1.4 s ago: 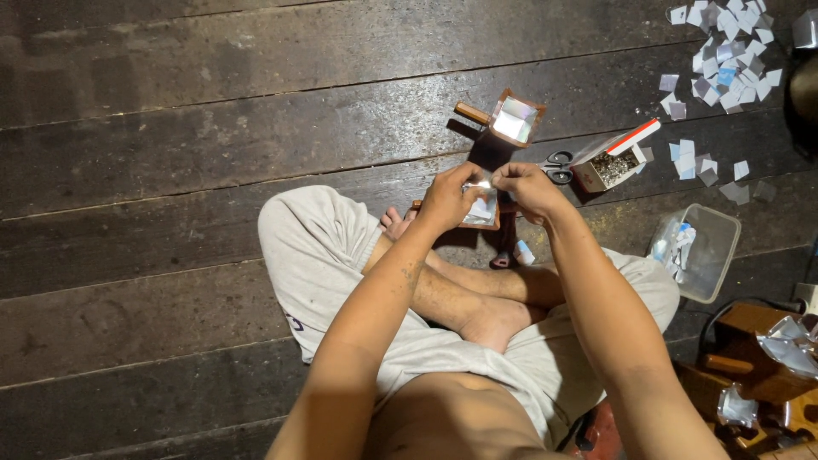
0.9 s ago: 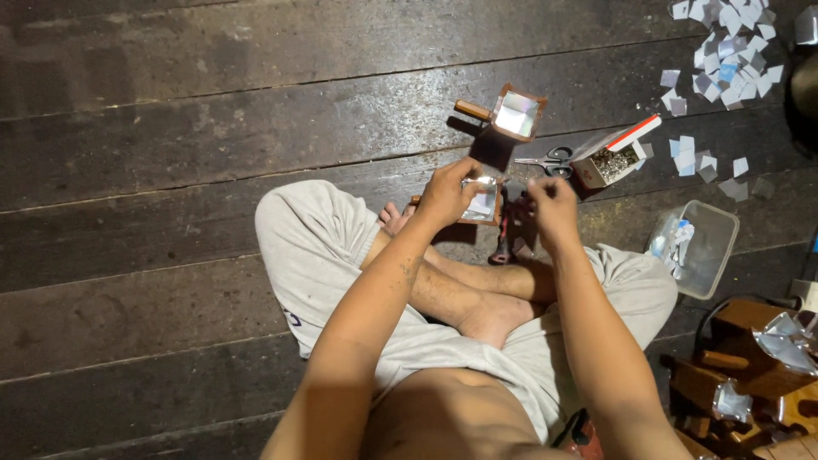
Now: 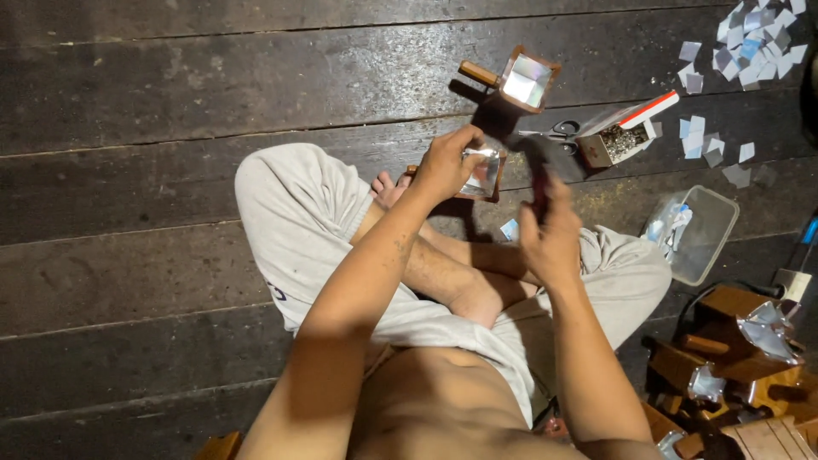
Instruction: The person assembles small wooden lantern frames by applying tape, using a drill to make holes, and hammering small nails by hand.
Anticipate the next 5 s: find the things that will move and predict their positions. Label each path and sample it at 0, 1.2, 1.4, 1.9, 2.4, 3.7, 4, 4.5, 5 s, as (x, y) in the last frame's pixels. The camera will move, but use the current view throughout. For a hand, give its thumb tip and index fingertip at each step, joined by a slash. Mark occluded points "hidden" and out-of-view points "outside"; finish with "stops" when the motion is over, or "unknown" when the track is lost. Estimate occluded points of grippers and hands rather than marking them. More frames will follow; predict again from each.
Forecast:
claw hammer with red and black handle: (539, 183) (511, 175) (509, 181) (561, 191) stops
left hand: (481, 160)/(481, 145) (479, 157)/(482, 143) (477, 158)/(479, 145) (475, 162)/(482, 136) (479, 150)/(482, 128) (479, 154)/(475, 134) (477, 152)/(470, 134) stops
right hand: (523, 207)/(542, 172) (516, 202)/(525, 164) (514, 205)/(520, 164) (551, 200)/(568, 178) (613, 151)/(622, 138) (505, 145)/(505, 137) (484, 146)/(483, 139) (482, 142)/(483, 139) (481, 142)/(496, 132)

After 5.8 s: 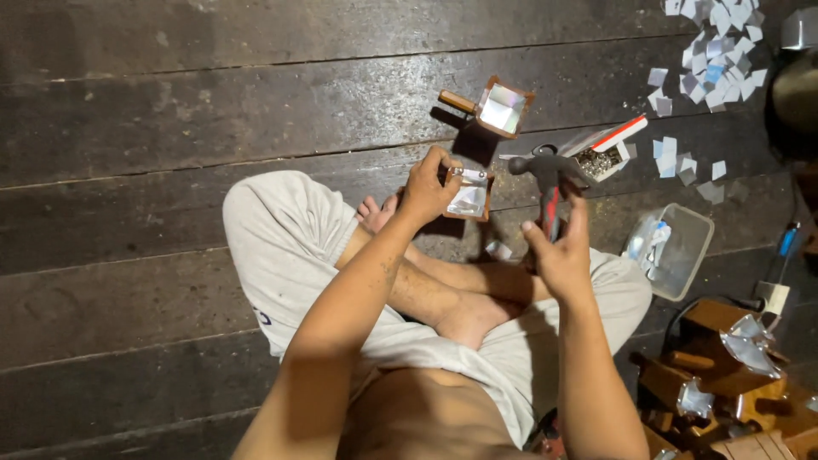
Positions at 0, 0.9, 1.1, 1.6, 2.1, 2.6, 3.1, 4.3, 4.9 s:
claw hammer with red and black handle: (551, 198) (487, 197) (508, 195) (499, 197) (561, 214) (543, 223) (561, 231) stops
small silver metal strip: hidden hidden hidden hidden hidden hidden hidden (530, 210) (504, 191)
left hand: (458, 177)/(448, 165) (454, 173)/(449, 165) (454, 173)/(450, 165) (456, 173)/(450, 164) (462, 175)/(467, 156) (460, 177)/(468, 155) (459, 181)/(464, 159) (478, 190)/(502, 172) (463, 187)/(476, 171)
right hand: (527, 221)/(562, 187) (483, 223)/(496, 197) (490, 226)/(500, 208) (486, 223)/(496, 194) (536, 223)/(563, 199) (511, 215)/(529, 192) (462, 201)/(462, 188) (531, 216)/(537, 206) (514, 197)/(523, 187)

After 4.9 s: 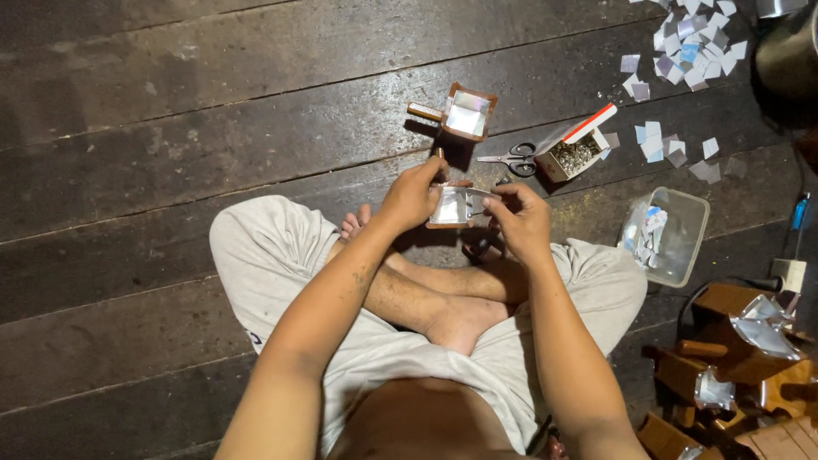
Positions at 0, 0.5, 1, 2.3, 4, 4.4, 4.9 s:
red electric drill: (555, 447) (555, 447) (555, 447) (555, 447) hidden (552, 249) (471, 196)
small silver metal strip: (476, 193) (449, 185) (446, 185) (450, 187) (460, 186) stops
left hand: (435, 194)/(445, 177) (440, 189)/(441, 169) (439, 187)/(441, 174) (451, 190)/(456, 169) stops
right hand: (486, 198)/(493, 187) (455, 185)/(461, 176) (451, 184)/(455, 178) (460, 185)/(462, 180) unknown

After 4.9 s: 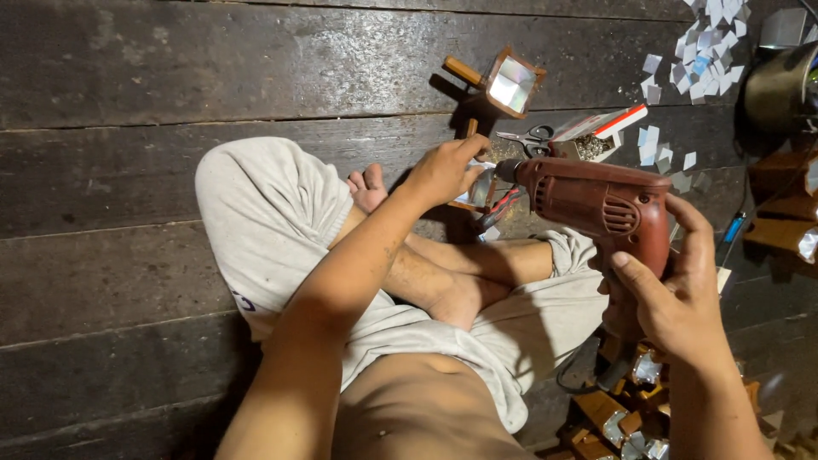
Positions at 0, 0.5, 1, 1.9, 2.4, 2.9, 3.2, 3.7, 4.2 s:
red electric drill: (603, 208) (602, 204) (588, 181) (578, 183) (634, 216) (611, 211) stops
right hand: (624, 257)/(664, 199) (619, 254)/(663, 193) (612, 235)/(648, 169) (600, 242)/(633, 170) (640, 260)/(687, 194) (614, 254)/(656, 190) (603, 251)/(647, 189) stops

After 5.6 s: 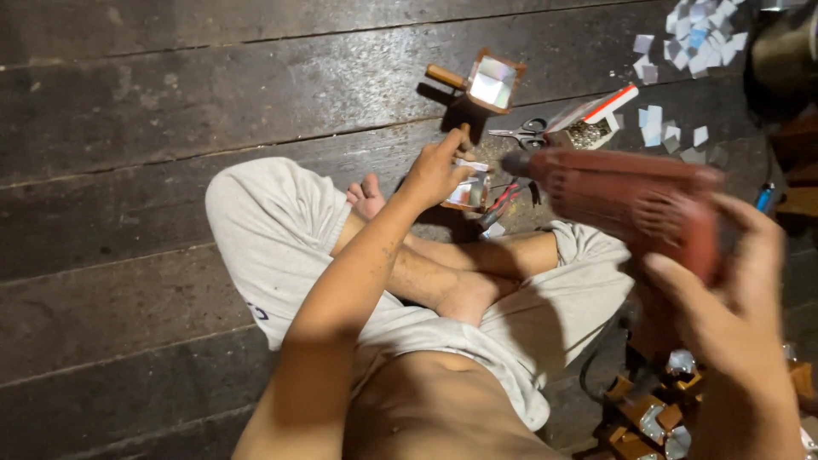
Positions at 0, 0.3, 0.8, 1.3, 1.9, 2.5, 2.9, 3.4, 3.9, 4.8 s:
red electric drill: (633, 211) (744, 352) (579, 381) (572, 385) (561, 392) stops
left hand: (472, 171)/(467, 148) (468, 171)/(470, 152) (470, 169)/(468, 159) (469, 172)/(469, 161) (470, 172)/(467, 162) (470, 172)/(469, 164) (469, 171)/(469, 163) (470, 174)/(467, 166) (467, 176)/(464, 166) (466, 181)/(457, 173)
right hand: (658, 264)/(717, 205) (733, 395)/(746, 359) (573, 403)/(562, 386) (632, 206)/(643, 194) (592, 143)/(597, 128) (522, 173)/(535, 164) (497, 173)/(499, 166) (483, 166)/(484, 161) (482, 164)/(482, 164) (502, 195)/(512, 197)

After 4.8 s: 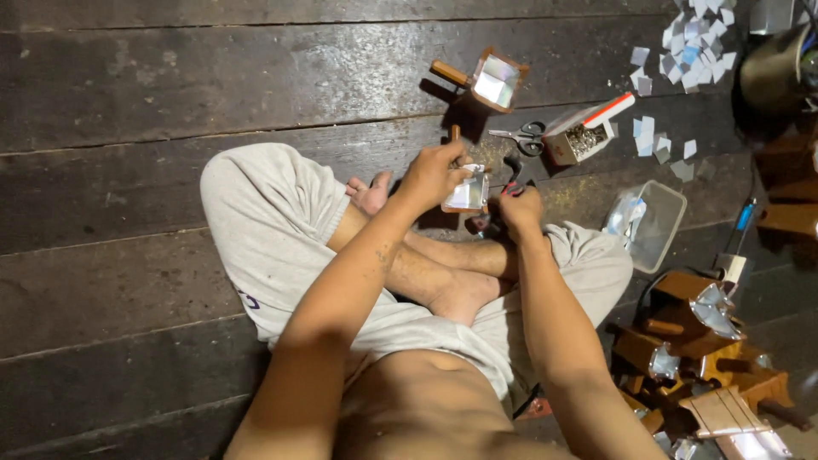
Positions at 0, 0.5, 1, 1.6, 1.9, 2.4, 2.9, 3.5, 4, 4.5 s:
claw hammer with red and black handle: (509, 192) (538, 200) (499, 205) (511, 182) (548, 189) stops
right hand: (499, 197)/(508, 201) (514, 225)/(532, 204) (497, 222)/(511, 192) (502, 219)/(513, 183) (531, 213)/(553, 184) (564, 167)/(571, 162) (575, 145)/(588, 140) (597, 140)/(602, 133) (475, 168)/(480, 151) (472, 166)/(486, 154)

